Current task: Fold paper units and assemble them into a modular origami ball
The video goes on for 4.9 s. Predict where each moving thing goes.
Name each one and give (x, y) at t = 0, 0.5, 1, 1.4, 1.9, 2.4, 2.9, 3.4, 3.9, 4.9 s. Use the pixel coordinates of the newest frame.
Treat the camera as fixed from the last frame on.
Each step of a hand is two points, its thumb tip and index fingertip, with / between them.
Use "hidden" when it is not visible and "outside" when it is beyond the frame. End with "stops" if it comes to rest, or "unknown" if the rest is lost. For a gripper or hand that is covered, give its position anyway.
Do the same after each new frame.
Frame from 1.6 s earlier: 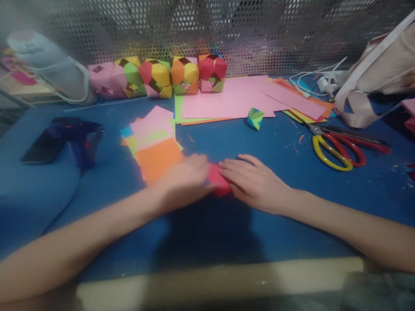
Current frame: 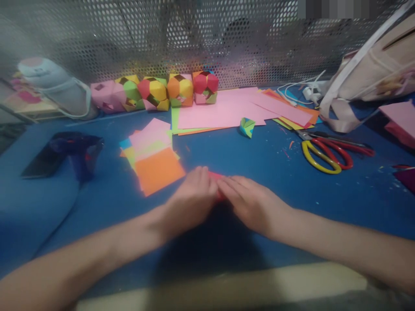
red origami paper: (219, 185) (219, 186) (220, 182) (219, 174) (221, 175) (220, 182) (217, 186) (218, 186) (216, 188) (216, 190)
left hand: (212, 195)/(214, 178) (215, 193)/(205, 180) (209, 181)/(213, 173) (206, 173)/(200, 181) (205, 170)/(205, 172) (200, 171)/(201, 176) (194, 171)/(198, 177) (195, 171)/(198, 177) (194, 172)/(198, 178) (205, 180)/(205, 181)
right hand: (233, 196)/(215, 184) (242, 197)/(234, 185) (234, 176)/(231, 176) (231, 176)/(235, 145) (231, 173)/(224, 159) (226, 173)/(222, 170) (228, 188)/(223, 191) (232, 190)/(226, 194) (227, 194)/(225, 197) (226, 194)/(225, 199)

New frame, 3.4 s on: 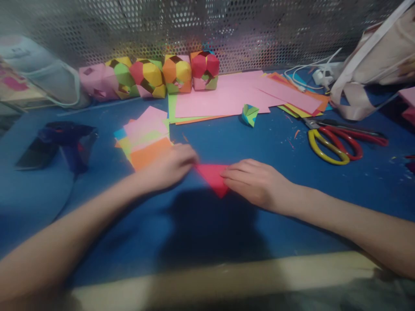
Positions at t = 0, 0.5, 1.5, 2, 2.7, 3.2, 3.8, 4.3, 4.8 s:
left hand: (193, 162)/(197, 169) (192, 163)/(196, 169) (203, 172)/(204, 173) (197, 168)/(202, 173) (193, 166)/(195, 171) (202, 171)/(199, 171) (197, 163)/(195, 169) (214, 186)/(216, 194) (206, 189)/(208, 187)
right hand: (231, 182)/(225, 186) (226, 186)/(223, 189) (225, 185)/(224, 191) (225, 187)/(223, 193) (226, 188)/(229, 196) (222, 199)/(228, 197) (222, 199)/(224, 190) (220, 197)/(219, 187) (219, 197)/(220, 181)

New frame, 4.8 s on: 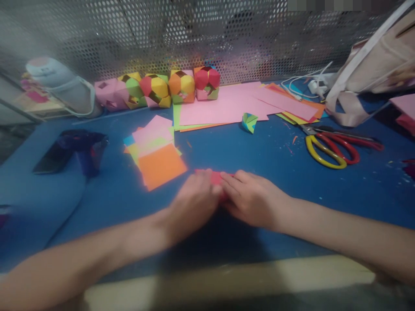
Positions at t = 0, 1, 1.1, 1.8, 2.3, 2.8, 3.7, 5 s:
red origami paper: (218, 181) (223, 186) (222, 186) (225, 181) (223, 169) (221, 173) (219, 182) (222, 182)
left hand: (210, 192)/(212, 190) (215, 187)/(218, 187) (211, 186)/(211, 186) (215, 180)/(211, 180) (212, 167)/(209, 164) (204, 171)/(212, 163) (204, 175)/(208, 173) (211, 169)/(219, 165)
right hand: (222, 200)/(223, 185) (231, 186)/(223, 178) (239, 188)/(232, 180) (233, 173)/(236, 162) (236, 166)/(229, 148) (230, 171)/(220, 156) (239, 171)/(227, 166) (231, 167)/(233, 151)

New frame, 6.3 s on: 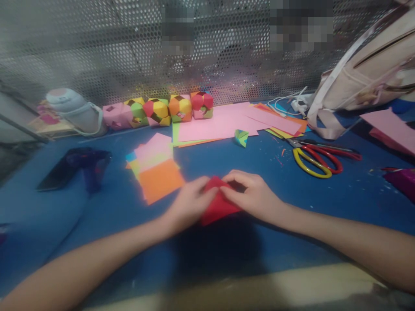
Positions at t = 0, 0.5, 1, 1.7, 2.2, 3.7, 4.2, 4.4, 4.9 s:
left hand: (217, 188)/(212, 198) (215, 189)/(219, 192) (212, 195)/(220, 192) (212, 190)/(218, 189) (213, 187)/(220, 187) (213, 188)/(212, 190) (213, 185)/(213, 191) (214, 189)/(215, 195) (205, 192)/(220, 189)

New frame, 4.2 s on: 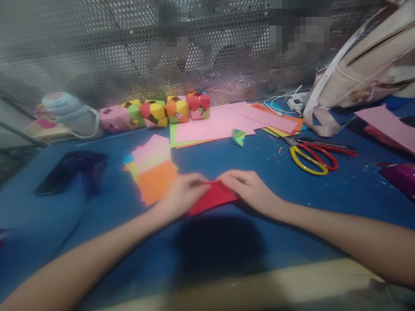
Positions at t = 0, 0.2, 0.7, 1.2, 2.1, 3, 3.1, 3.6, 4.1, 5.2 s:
red origami paper: (213, 197) (213, 205) (211, 201) (210, 195) (217, 200) (218, 203) (218, 203) (219, 201) (219, 201) (219, 206)
left hand: (211, 185)/(211, 191) (212, 189)/(213, 195) (203, 192)/(218, 189) (208, 184)/(206, 191) (213, 187)/(209, 187) stops
right hand: (222, 179)/(215, 189) (216, 188)/(215, 195) (220, 188)/(218, 196) (220, 183)/(217, 185) (222, 188)/(220, 193) (223, 186)/(225, 193) (223, 187)/(223, 194) (223, 180)/(226, 186) (222, 170)/(222, 181) (215, 185)/(219, 190)

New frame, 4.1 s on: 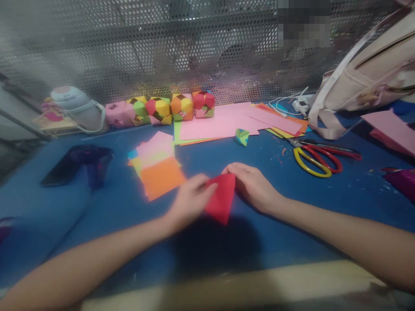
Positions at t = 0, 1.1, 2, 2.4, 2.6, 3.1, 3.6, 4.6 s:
left hand: (215, 184)/(210, 194) (216, 186)/(214, 195) (215, 189)/(218, 195) (216, 184)/(221, 190) (214, 182)/(219, 189) (210, 179)/(215, 187) (215, 186)/(210, 186) (217, 185)/(212, 190)
right hand: (226, 168)/(225, 179) (218, 183)/(221, 188) (221, 183)/(225, 192) (221, 184)/(225, 192) (222, 183)/(224, 191) (221, 186)/(225, 194) (226, 178)/(225, 186) (225, 183)/(231, 191)

